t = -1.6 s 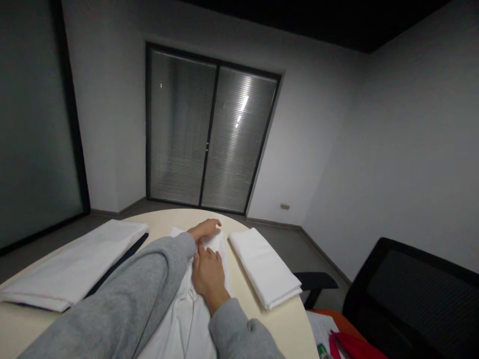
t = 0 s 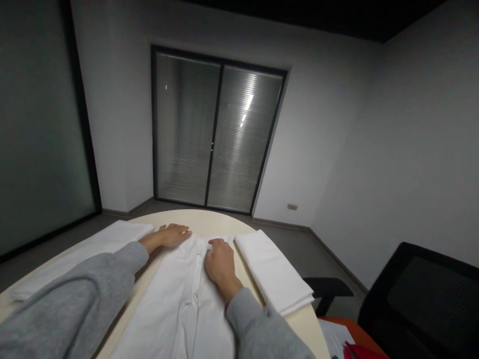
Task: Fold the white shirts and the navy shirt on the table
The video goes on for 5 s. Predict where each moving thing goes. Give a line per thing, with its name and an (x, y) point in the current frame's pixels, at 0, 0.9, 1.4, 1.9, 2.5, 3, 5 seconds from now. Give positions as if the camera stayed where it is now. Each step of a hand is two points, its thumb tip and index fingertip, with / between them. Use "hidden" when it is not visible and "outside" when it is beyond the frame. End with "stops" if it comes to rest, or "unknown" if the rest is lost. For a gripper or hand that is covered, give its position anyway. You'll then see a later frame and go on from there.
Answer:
white button-up shirt: (187, 299) (190, 309) outside outside outside outside outside
left hand: (192, 232)/(191, 228) (178, 237)/(181, 236) (147, 302)/(158, 297) (139, 340)/(169, 317) (171, 343)/(167, 325) (177, 345)/(189, 300) outside
right hand: (212, 250)/(210, 242) (211, 236)/(215, 232) (216, 297)/(209, 294) (218, 342)/(217, 334) (201, 338)/(210, 337) (189, 314)/(193, 287) unknown

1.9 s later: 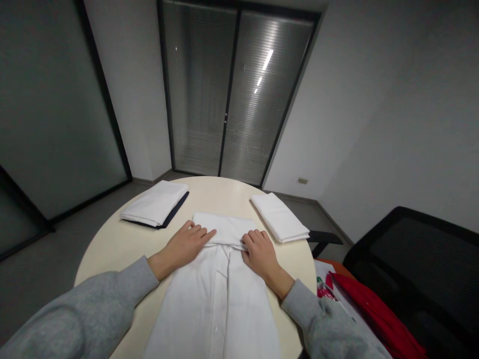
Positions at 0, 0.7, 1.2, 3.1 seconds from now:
white button-up shirt: (219, 287) (218, 290) (220, 287) (223, 275)
left hand: (201, 239)/(215, 232) (221, 240)/(215, 235) (221, 245)/(224, 228) (175, 288)/(184, 287)
right hand: (244, 248)/(244, 245) (237, 239)/(241, 242) (225, 234)/(225, 222) unknown

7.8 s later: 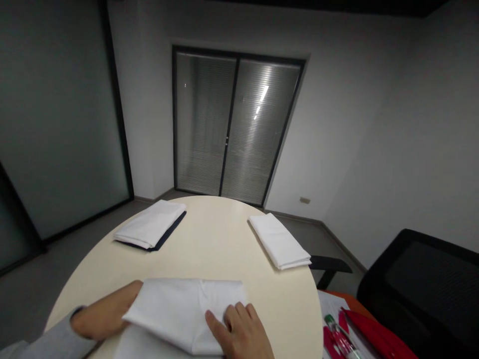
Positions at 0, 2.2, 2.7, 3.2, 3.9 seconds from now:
white button-up shirt: (191, 315) hidden (197, 293) (195, 286) (195, 300)

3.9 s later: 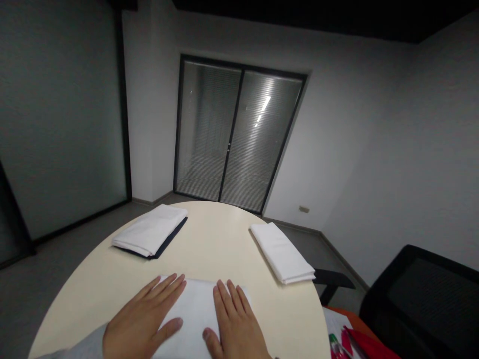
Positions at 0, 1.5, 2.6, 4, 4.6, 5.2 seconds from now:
white button-up shirt: (198, 314) (211, 292) (222, 288) (285, 245) stops
white shirt: (151, 229) (151, 229) (151, 229) (156, 219) (157, 213) (209, 284)
left hand: (179, 316)/(190, 285) (196, 307)/(201, 295) (202, 286)/(217, 278) (163, 242)/(164, 225) (149, 217)/(153, 217) (196, 233)/(195, 236)
right hand: (210, 336)/(213, 288) (214, 336)/(221, 315) (234, 327)/(230, 274) (232, 256)/(231, 241) (214, 282)/(210, 262) (240, 260)/(241, 248)

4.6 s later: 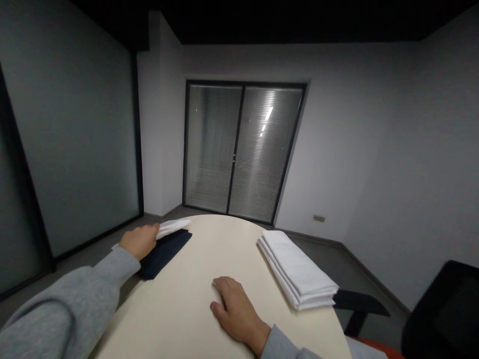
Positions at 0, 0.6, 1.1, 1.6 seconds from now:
white shirt: (159, 231) (205, 316) (220, 332) (213, 315)
left hand: (151, 236)/(156, 235) (195, 254)/(195, 256) outside/(214, 325) (229, 245)/(234, 237)
right hand: (216, 308)/(212, 284) (242, 284)/(245, 268) (255, 288)/(250, 282) (252, 304)/(258, 282)

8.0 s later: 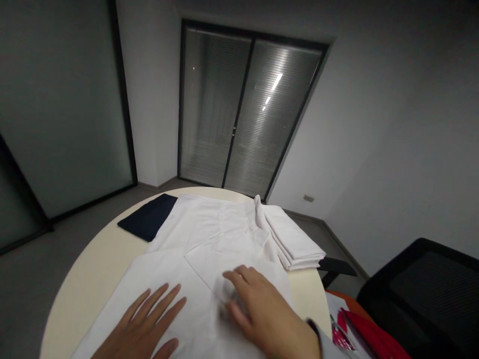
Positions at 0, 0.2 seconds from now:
right hand: (236, 302)/(226, 277) (181, 257)/(189, 236)

